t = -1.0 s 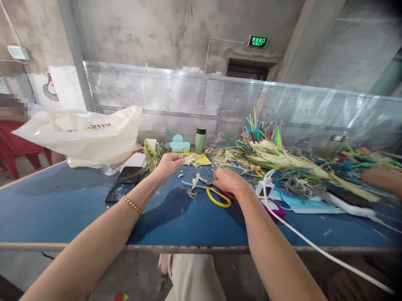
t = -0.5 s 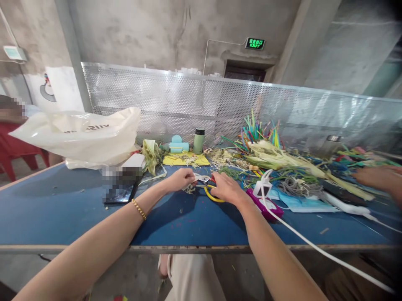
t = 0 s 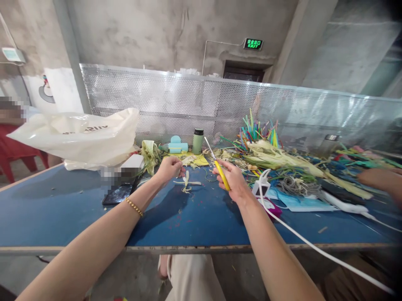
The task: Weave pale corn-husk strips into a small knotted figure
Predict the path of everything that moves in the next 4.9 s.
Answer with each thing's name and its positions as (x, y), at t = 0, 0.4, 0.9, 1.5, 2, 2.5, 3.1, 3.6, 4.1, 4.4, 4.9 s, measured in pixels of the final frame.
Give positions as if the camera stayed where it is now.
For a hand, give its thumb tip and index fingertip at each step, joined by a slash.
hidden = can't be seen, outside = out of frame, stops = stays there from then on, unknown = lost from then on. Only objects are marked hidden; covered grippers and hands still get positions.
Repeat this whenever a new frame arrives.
scissors with yellow and red handles: (218, 167) (207, 177) (206, 177) (213, 175) (219, 189) (230, 188) stops
right hand: (213, 166)/(213, 161) (196, 180)/(200, 175) (195, 181)/(199, 175) (207, 174)/(213, 172) (220, 181)/(222, 179) (184, 158)/(187, 165) (185, 163)/(187, 166) (182, 161)/(187, 166) (185, 160)/(189, 161) (187, 164)/(185, 162) (189, 165)/(184, 164)

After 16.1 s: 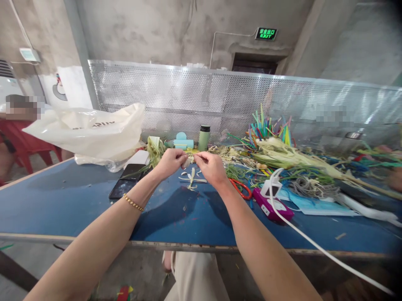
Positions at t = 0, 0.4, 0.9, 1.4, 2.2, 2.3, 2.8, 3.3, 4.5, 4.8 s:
right hand: (195, 157)/(191, 160) (193, 161)/(193, 164) (193, 161)/(193, 164) (194, 162)/(191, 162) (192, 161)/(184, 165) (192, 161)/(184, 164) (192, 159)/(191, 164) (193, 160)/(192, 164) (192, 161)/(189, 166) (192, 162)/(189, 167)

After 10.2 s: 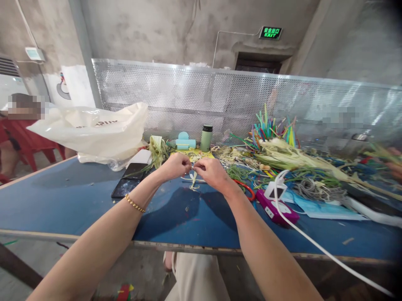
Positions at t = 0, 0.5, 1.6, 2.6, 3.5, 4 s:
left hand: (188, 168)/(189, 173) (188, 167)/(188, 171) (186, 170)/(187, 175) (190, 166)/(189, 171) (194, 165)/(192, 169) (193, 166)/(194, 164)

